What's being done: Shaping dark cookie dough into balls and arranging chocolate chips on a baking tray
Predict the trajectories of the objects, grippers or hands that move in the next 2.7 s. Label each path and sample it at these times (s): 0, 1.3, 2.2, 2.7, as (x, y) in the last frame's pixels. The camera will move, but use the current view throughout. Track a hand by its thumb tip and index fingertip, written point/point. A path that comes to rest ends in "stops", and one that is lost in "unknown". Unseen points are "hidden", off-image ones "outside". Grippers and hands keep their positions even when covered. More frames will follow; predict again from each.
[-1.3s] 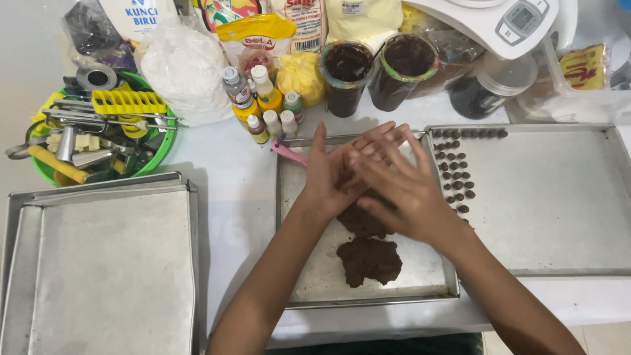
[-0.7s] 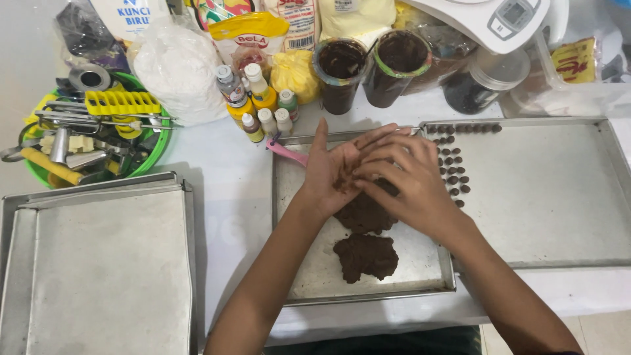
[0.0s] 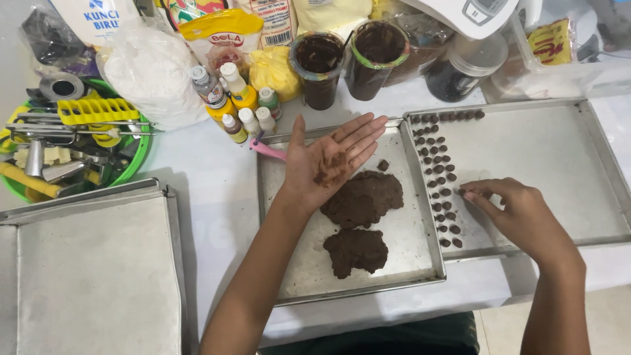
small dark dough ball: (460, 192) (456, 189) (450, 175) hidden
right hand: (468, 200)/(463, 192) (464, 202)/(463, 190) (424, 180)/(409, 156) (380, 169)/(381, 168)

